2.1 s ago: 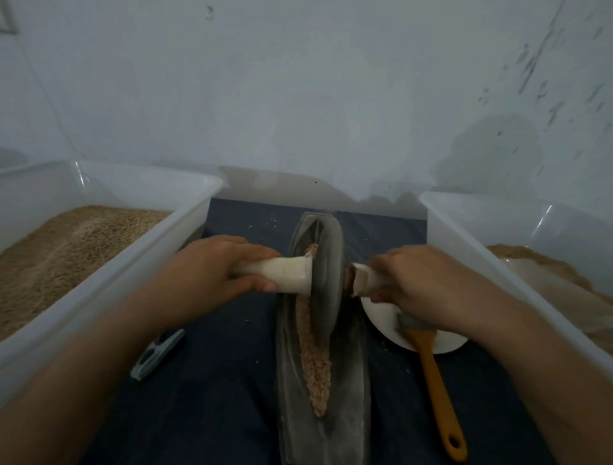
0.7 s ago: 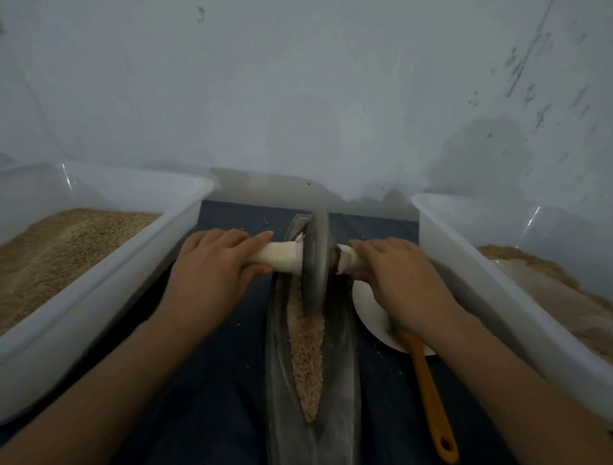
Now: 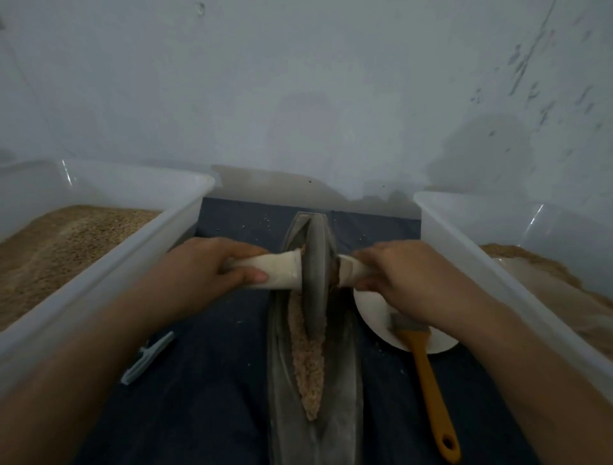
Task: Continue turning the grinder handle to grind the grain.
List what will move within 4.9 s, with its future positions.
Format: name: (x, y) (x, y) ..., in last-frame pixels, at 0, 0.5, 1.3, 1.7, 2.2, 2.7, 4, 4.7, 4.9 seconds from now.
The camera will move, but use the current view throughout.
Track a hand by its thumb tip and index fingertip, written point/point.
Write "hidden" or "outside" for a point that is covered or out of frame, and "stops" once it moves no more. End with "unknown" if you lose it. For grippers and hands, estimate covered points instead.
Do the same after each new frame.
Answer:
metal grinding wheel with white handles: (318, 272) (326, 307) (328, 308) (316, 258) (325, 313) (323, 264) (323, 290) (326, 310) (320, 271)
left hand: (268, 274)/(281, 252) (260, 309)/(288, 282) (262, 308)/(290, 282) (266, 267)/(269, 235) (258, 314)/(290, 282) (270, 271)/(279, 235) (268, 292)/(283, 273) (266, 299)/(284, 292) (271, 272)/(279, 251)
right hand: (349, 273)/(339, 256) (363, 333)/(357, 306) (361, 333)/(362, 311) (355, 257)/(337, 229) (360, 338)/(361, 311) (353, 269)/(339, 248) (354, 303)/(366, 297) (365, 331)/(364, 309) (353, 273)/(348, 268)

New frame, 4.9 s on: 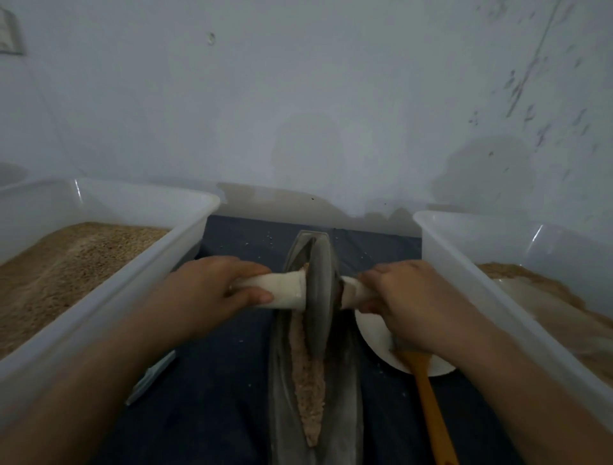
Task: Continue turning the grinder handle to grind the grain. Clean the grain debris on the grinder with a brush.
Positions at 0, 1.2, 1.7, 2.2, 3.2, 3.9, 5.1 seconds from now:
metal grinding wheel with white handles: (321, 291) (318, 278) (316, 280) (316, 280) (313, 280) (313, 291) (314, 313)
orange-handled brush: (426, 396) (426, 396) (410, 348) (378, 259) (326, 310) (413, 200) (333, 245)
left hand: (273, 292)/(281, 271) (272, 284)/(276, 249) (270, 286)/(273, 247) (269, 286)/(273, 250) (269, 287)/(272, 249) (265, 305)/(271, 282) (252, 328)/(266, 303)
right hand: (354, 293)/(349, 288) (374, 269)/(359, 227) unknown

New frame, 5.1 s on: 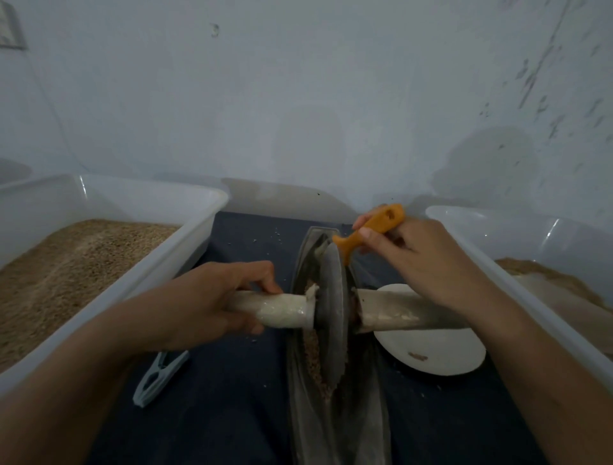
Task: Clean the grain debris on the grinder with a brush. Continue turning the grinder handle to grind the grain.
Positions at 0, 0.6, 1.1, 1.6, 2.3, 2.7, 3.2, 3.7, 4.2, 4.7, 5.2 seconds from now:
metal grinding wheel with white handles: (332, 312) (336, 305) (335, 305) (335, 305) (341, 310) (337, 286) (350, 325) (331, 278) (338, 296) (342, 317) (327, 271)
orange-handled brush: (352, 242) (389, 290) (423, 334) (408, 390) stops
left hand: (268, 328)/(283, 301) (275, 315)/(291, 294) (274, 315)/(292, 294) (274, 317)/(290, 293) (278, 311)/(296, 286) (281, 288)/(290, 256) (282, 321)/(306, 293) (279, 288)/(286, 253) (285, 292)/(297, 260) (282, 315)/(299, 292) (276, 277)/(277, 247)

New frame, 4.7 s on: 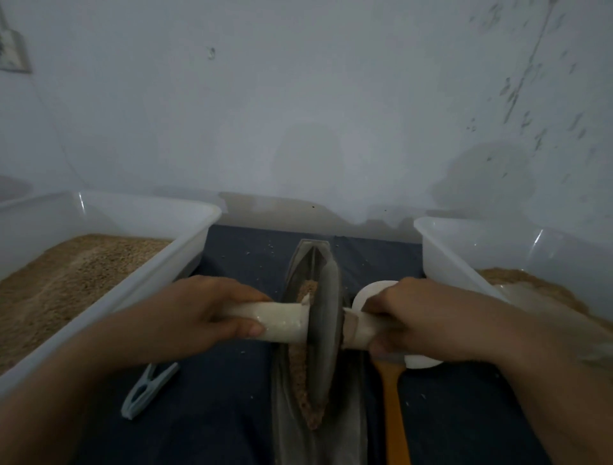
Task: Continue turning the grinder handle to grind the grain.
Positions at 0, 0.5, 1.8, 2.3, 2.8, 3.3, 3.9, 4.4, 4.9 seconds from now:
metal grinding wheel with white handles: (325, 327) (314, 283) (322, 323) (320, 304) (318, 291) (324, 337) (323, 318) (317, 284) (321, 333)
left hand: (265, 325)/(283, 303) (264, 289)/(266, 260) (265, 325)/(270, 313) (266, 308)/(277, 280) (267, 297)/(269, 266) (265, 342)/(277, 324) (264, 330)/(281, 307) (269, 295)/(270, 259) (260, 342)/(275, 324)
right hand: (357, 344)/(369, 338) (348, 280)/(345, 259) (357, 341)/(375, 333) (351, 311)/(351, 294) (351, 294)/(347, 278) (361, 358)/(370, 339) (356, 322)/(352, 307) (361, 286)/(344, 263) (357, 353)/(365, 346)

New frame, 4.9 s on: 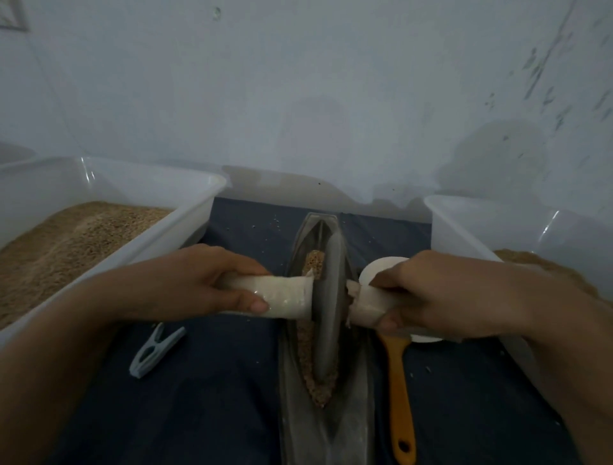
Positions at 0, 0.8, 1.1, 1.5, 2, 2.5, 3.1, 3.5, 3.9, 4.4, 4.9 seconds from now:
metal grinding wheel with white handles: (329, 302) (331, 301) (324, 256) (331, 307) (330, 262) (326, 274) (321, 305) (329, 264) (321, 301) (325, 280) (327, 258)
left hand: (268, 308)/(283, 293) (277, 302)/(284, 290) (275, 261)/(275, 233) (262, 304)/(271, 303) (280, 267)/(272, 248) (283, 283)/(264, 271) (265, 312)/(266, 309) (289, 269)/(278, 244) (272, 296)/(262, 302) (280, 283)/(277, 268) (284, 265)/(272, 242)
right hand: (365, 324)/(374, 317) (364, 323)/(377, 314) (360, 261)/(348, 232) (367, 334)/(377, 315) (363, 271)/(357, 256) (354, 281)/(362, 283) (356, 325)/(374, 319) (346, 273)/(361, 266) (348, 314)/(375, 312) (343, 291)/(371, 288) (346, 265)/(360, 261)

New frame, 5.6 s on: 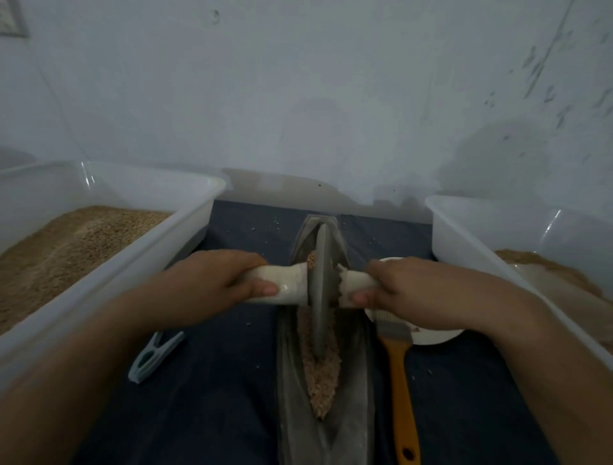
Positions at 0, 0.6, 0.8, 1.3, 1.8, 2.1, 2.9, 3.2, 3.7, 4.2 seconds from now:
metal grinding wheel with white handles: (323, 287) (322, 307) (317, 300) (326, 280) (327, 273) (329, 270) (327, 263) (325, 313) (327, 261) (321, 293)
left hand: (277, 287)/(274, 283) (271, 300)/(275, 302) (275, 297)/(274, 300) (283, 288)/(282, 268) (288, 278)/(279, 259) (288, 279)/(282, 254) (285, 270)/(279, 244) (276, 309)/(278, 308) (279, 275)/(275, 248) (277, 302)/(279, 291)
right hand: (345, 295)/(370, 297) (348, 320)/(381, 316) (341, 311)/(374, 305) (345, 290)/(364, 280) (347, 280)/(366, 283) (344, 281)/(367, 274) (344, 270)/(359, 263) (352, 332)/(384, 325) (345, 270)/(357, 261) (343, 303)/(370, 302)

